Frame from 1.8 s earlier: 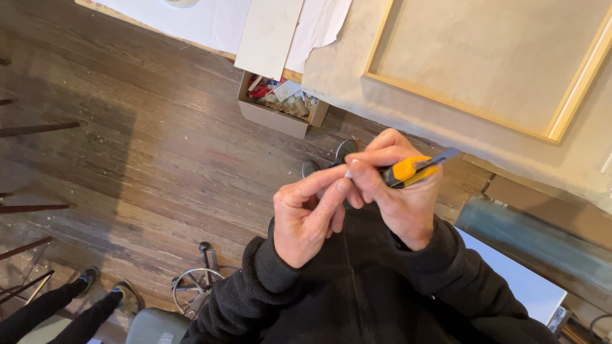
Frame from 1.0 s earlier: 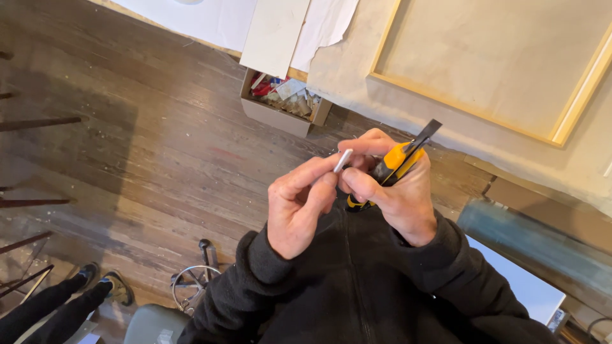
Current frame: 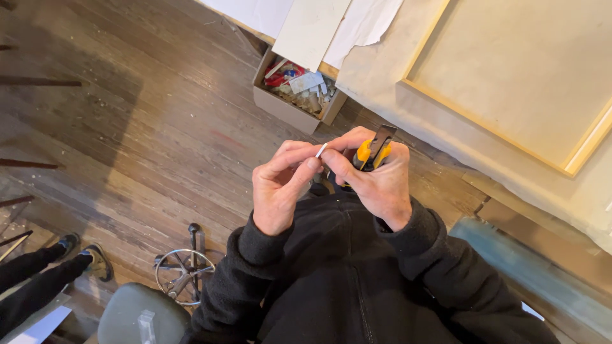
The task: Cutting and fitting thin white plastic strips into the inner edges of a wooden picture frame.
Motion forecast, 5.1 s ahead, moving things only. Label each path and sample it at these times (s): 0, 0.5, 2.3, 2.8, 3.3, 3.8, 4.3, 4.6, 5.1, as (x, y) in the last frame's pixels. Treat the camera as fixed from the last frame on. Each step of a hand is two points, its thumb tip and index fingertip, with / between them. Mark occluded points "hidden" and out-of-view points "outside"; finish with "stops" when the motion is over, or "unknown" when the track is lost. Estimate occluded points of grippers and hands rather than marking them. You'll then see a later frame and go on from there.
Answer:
yellow and black utility knife: (372, 153) (303, 169) (225, 81) (229, 79) (201, 119) (289, 168) (530, 189) (537, 193) (523, 187)
thin white plastic strip: (321, 151) (192, 208) hidden hidden outside (180, 184) (403, 142) (416, 133) (411, 123)
left hand: (316, 159)/(321, 146) (157, 203)/(154, 194) unknown
right hand: (324, 155)/(325, 152) (273, 179)/(275, 178) (224, 88)/(228, 83) (228, 86)/(233, 84) (196, 129)/(200, 125) (268, 172)/(266, 164) (499, 177)/(505, 172) (511, 176)/(519, 173) (499, 172)/(506, 170)

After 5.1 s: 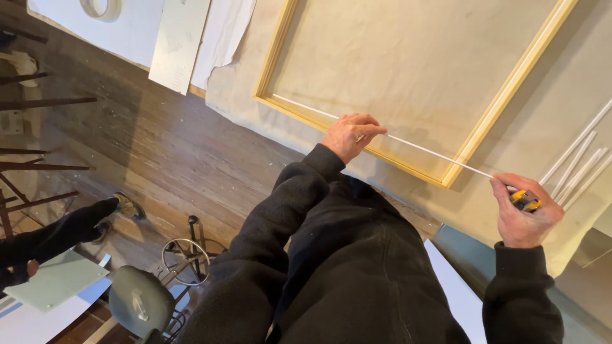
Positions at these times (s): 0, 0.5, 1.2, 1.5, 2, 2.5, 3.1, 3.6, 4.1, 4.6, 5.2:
yellow and black utility knife: (523, 200) (509, 194) (485, 198) (478, 197) (489, 204) (484, 200) (475, 184) (471, 177) (468, 179) (454, 168) (475, 169)
thin white plastic strip: (386, 135) (380, 138) (365, 134) (372, 133) (364, 131) (357, 128) (358, 135) (349, 127) (353, 128) stops
left hand: (373, 135)/(383, 134) (367, 140)/(377, 136) (403, 160)/(412, 155) (427, 165)/(431, 167) (417, 158)/(422, 166) (417, 159)/(419, 165) (352, 133)/(354, 133) (393, 158)/(402, 159) (423, 172)/(424, 173) (425, 173)/(425, 171) (431, 170)/(423, 172)
right hand: (494, 182)/(501, 181) (481, 180)/(488, 176) (460, 183)/(467, 182) (458, 181)/(465, 179) (472, 187)/(475, 186) (466, 186)/(470, 185) (462, 182)/(468, 177) (458, 186)/(466, 172) (457, 187)/(467, 175) (451, 182)/(460, 167) (474, 178)/(482, 170)

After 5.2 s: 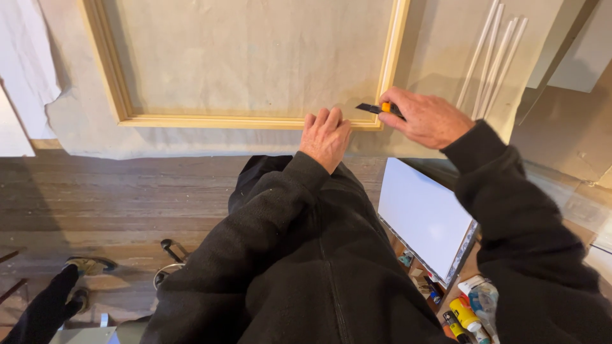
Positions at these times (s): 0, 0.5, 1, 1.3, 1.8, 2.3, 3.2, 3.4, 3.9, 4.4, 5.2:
yellow and black utility knife: (384, 109) (381, 108) (378, 109) (378, 110) (378, 107) (392, 129) (358, 154) (360, 155) (331, 169) (86, 198) (41, 185)
thin white plastic strip: (251, 119) (248, 119) (246, 120) (246, 120) (244, 124) (266, 121) (244, 139) (256, 137) (249, 141) stops
left hand: (349, 126)/(341, 133) (348, 123)/(341, 131) (346, 124)/(340, 130) (346, 124)/(343, 128) (340, 129)/(339, 130) (344, 134)/(348, 127) (249, 145)/(256, 139) (249, 142)/(254, 138) (237, 156)/(242, 143) (65, 191)/(48, 179) (49, 178)/(32, 161)
right hand: (386, 120)/(392, 106) (384, 114)/(390, 101) (382, 115)/(387, 103) (380, 116)/(388, 104) (379, 115)/(387, 102) (377, 137)/(378, 125) (343, 147)/(343, 143) (348, 151)/(347, 144) (309, 172)/(319, 162) (88, 201)/(81, 174) (37, 182)/(37, 160)

